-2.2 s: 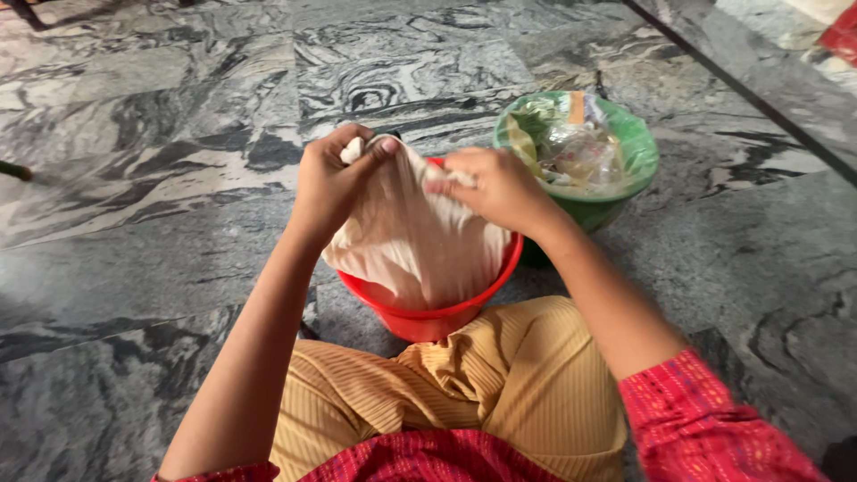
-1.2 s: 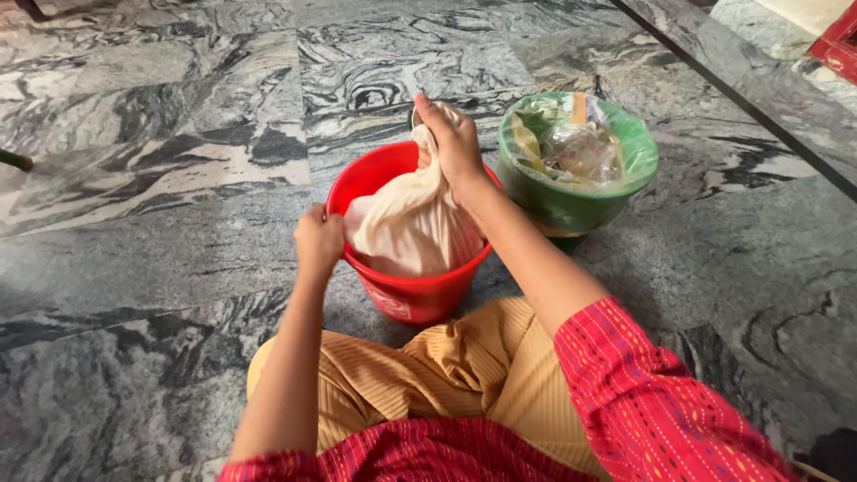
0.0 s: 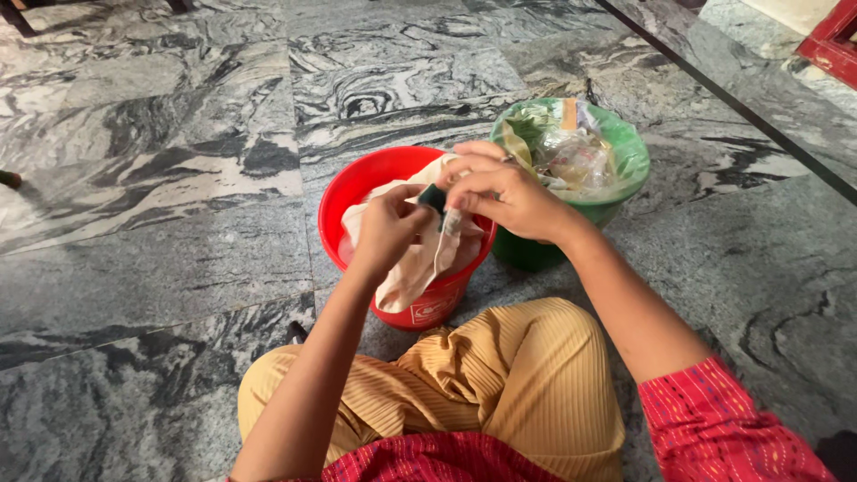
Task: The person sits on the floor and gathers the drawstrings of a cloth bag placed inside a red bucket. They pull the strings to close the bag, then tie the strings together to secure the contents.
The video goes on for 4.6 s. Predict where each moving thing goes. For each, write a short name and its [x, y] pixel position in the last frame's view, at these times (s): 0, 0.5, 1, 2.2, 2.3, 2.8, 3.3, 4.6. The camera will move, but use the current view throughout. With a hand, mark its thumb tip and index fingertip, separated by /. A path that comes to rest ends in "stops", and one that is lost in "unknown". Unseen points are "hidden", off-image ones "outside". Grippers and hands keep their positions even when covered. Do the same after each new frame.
cream cloth bag with dark green drawstrings: [420, 244] [398, 203] [403, 208] [397, 221] [398, 219] [388, 232] [404, 226] [391, 233]
left hand: [426, 205]/[428, 192] [209, 145]/[205, 145] [215, 158]/[226, 156] [249, 200]/[255, 189] [249, 217]/[256, 193] [238, 194]/[247, 195] [262, 215]/[278, 206] [229, 157]/[236, 149]
right hand: [457, 206]/[452, 205] [552, 211]/[559, 215] [566, 172]/[571, 159] [520, 152]/[508, 156] [529, 140]/[519, 144] [505, 156]/[507, 118] [531, 144]/[533, 103] [511, 143]/[521, 126]

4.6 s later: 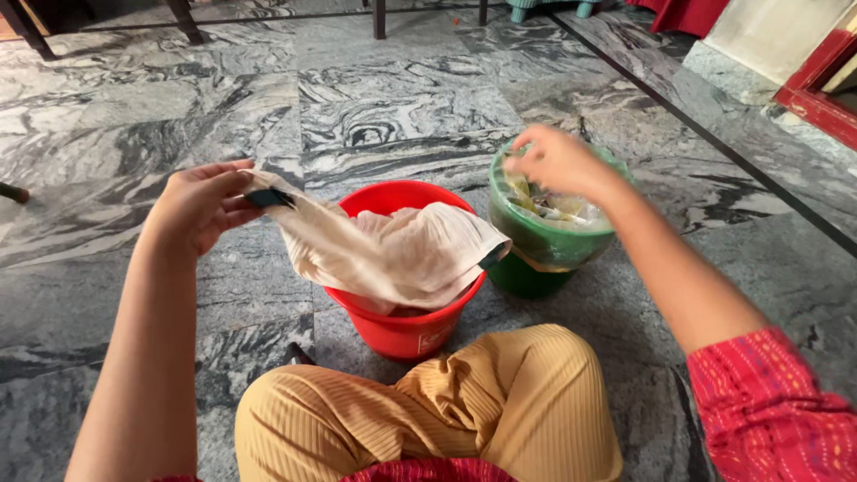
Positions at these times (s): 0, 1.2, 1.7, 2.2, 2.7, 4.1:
cream cloth bag with dark green drawstrings: [395, 252] [397, 189] [394, 201] [387, 206] [371, 199] [374, 235]
left hand: [243, 174]/[249, 167] [181, 125]/[186, 132] [199, 130]/[207, 128] [191, 118]/[202, 125] [226, 105]/[214, 81] [253, 155]/[248, 142]
right hand: [512, 169]/[521, 154] [583, 73]/[569, 78] [569, 102]/[555, 105] [548, 131]/[549, 105] [416, 281]/[408, 297] [457, 259]/[457, 226]

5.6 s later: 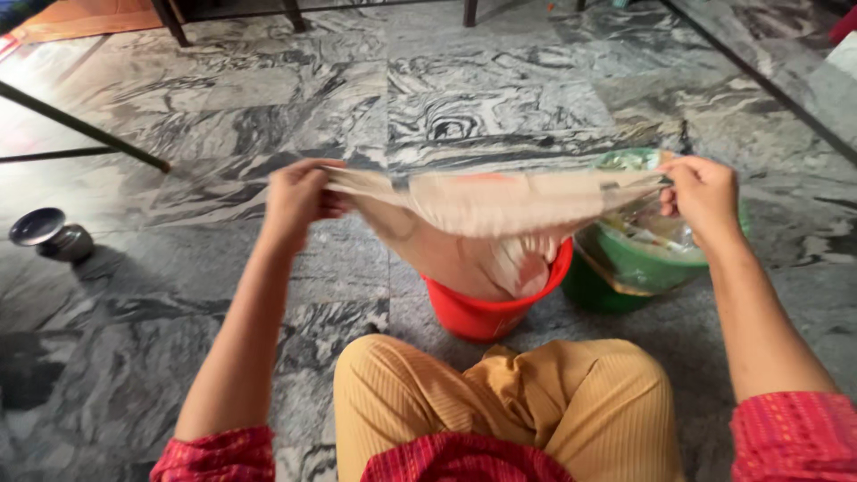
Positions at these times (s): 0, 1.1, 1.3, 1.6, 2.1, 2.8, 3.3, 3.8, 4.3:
cream cloth bag with dark green drawstrings: [485, 225] [447, 220] [460, 226] [467, 196] [480, 172] [494, 182] [479, 183] [472, 192] [462, 196]
left hand: [321, 178]/[341, 165] [312, 160]/[327, 154] [311, 154]/[329, 149] [311, 119]/[320, 110] [310, 88]/[324, 77] [359, 82]/[370, 69] [388, 76]/[388, 62] [403, 85]/[404, 69] [368, 100]/[371, 85]
right hand: [679, 171]/[665, 173] [537, 209]/[551, 216] [599, 227]/[608, 221] [636, 137]/[639, 127] [674, 112]/[673, 102] [655, 105]/[656, 93] [486, 272]/[476, 275] [466, 282]/[469, 290] [535, 247]/[542, 250]

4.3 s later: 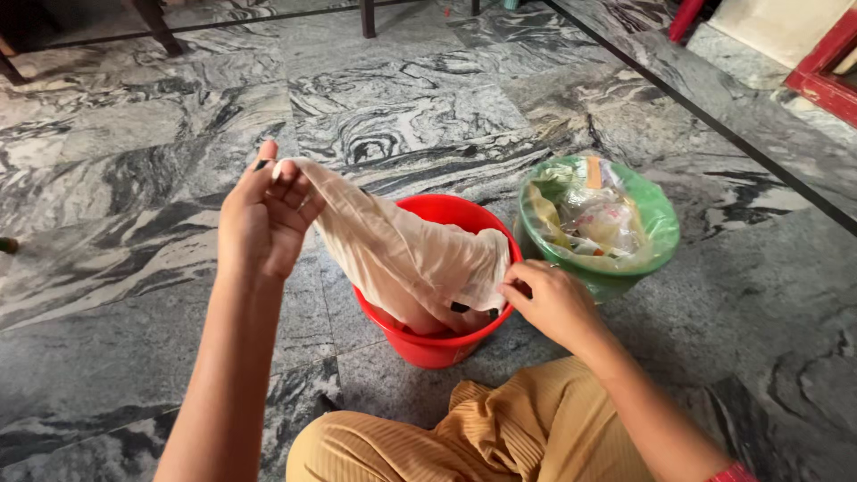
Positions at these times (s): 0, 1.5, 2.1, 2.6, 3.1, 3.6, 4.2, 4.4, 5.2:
cream cloth bag with dark green drawstrings: [408, 257] [416, 285] [417, 279] [425, 242] [425, 277] [437, 254] [437, 257] [442, 261] [440, 272]
left hand: [268, 168]/[268, 143] [258, 247]/[263, 242] [238, 234]/[257, 236] [211, 169]/[221, 168] [236, 199]/[233, 179] [227, 203]/[233, 208] [224, 195]/[233, 186] [242, 212]/[248, 205] [254, 225]/[254, 231]
right hand: [498, 295]/[505, 294] [557, 295]/[563, 278] [594, 252]/[583, 243] [594, 161]/[578, 164] [602, 134]/[602, 139] [648, 122]/[640, 117] [638, 177]/[630, 174] [633, 169]/[642, 166] [631, 168]/[626, 141]

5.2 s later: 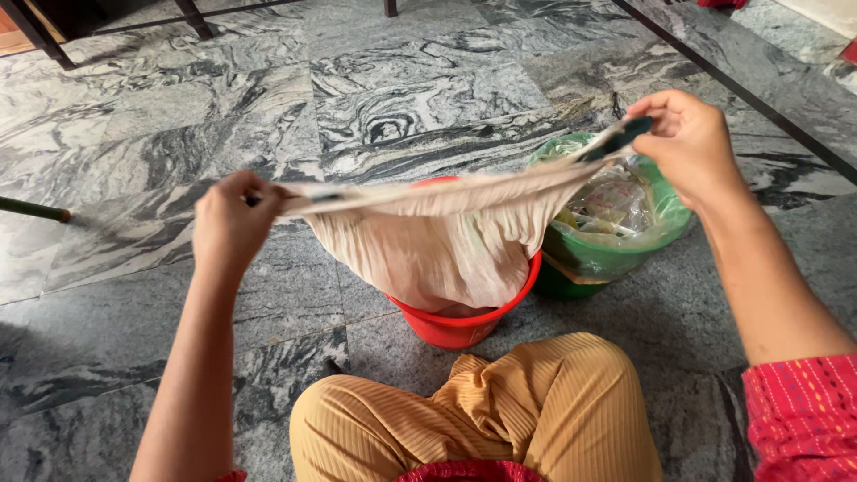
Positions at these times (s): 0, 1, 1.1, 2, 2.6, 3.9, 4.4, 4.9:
cream cloth bag with dark green drawstrings: [439, 241] [442, 194] [445, 187] [445, 211] [443, 221] [452, 223] stops
left hand: [269, 193]/[269, 199] [220, 137]/[229, 136] [229, 141]/[240, 134] [248, 169]/[262, 164] [260, 190]/[274, 182] [298, 150]/[303, 147] [279, 172]/[285, 163] [276, 184]/[282, 176]
right hand: [632, 142]/[629, 114] [663, 59]/[657, 56] [652, 50]/[638, 53] [655, 83]/[643, 87] [639, 145]/[636, 140] [621, 147]/[622, 144] [641, 133]/[641, 127] [652, 138]/[652, 136]

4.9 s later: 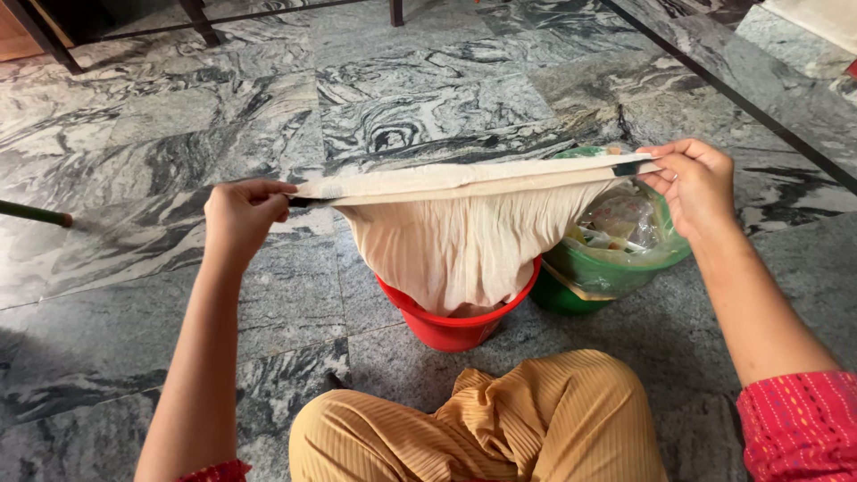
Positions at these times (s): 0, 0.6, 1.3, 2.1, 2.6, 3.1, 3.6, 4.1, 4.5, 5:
cream cloth bag with dark green drawstrings: [455, 233] [457, 239] [452, 237] [462, 248] [468, 250] [459, 248] [455, 234] [449, 232] [447, 234] [447, 244]
left hand: [278, 197]/[285, 190] [256, 191]/[277, 184] [276, 194]/[276, 183] [391, 245]/[380, 230] [399, 271]/[406, 264] [365, 233]/[367, 222] [360, 179]/[361, 178] [372, 160]/[381, 160] [368, 158]/[374, 153] [366, 185]/[379, 179]
right hand: [660, 156]/[661, 154] [661, 170]/[653, 169] [628, 185]/[623, 174] [642, 150]/[624, 155] [623, 158]/[610, 153] [612, 201]/[602, 190] [599, 167]/[587, 169] [511, 198]/[526, 172] [509, 204]/[506, 176] [528, 210]/[523, 190]

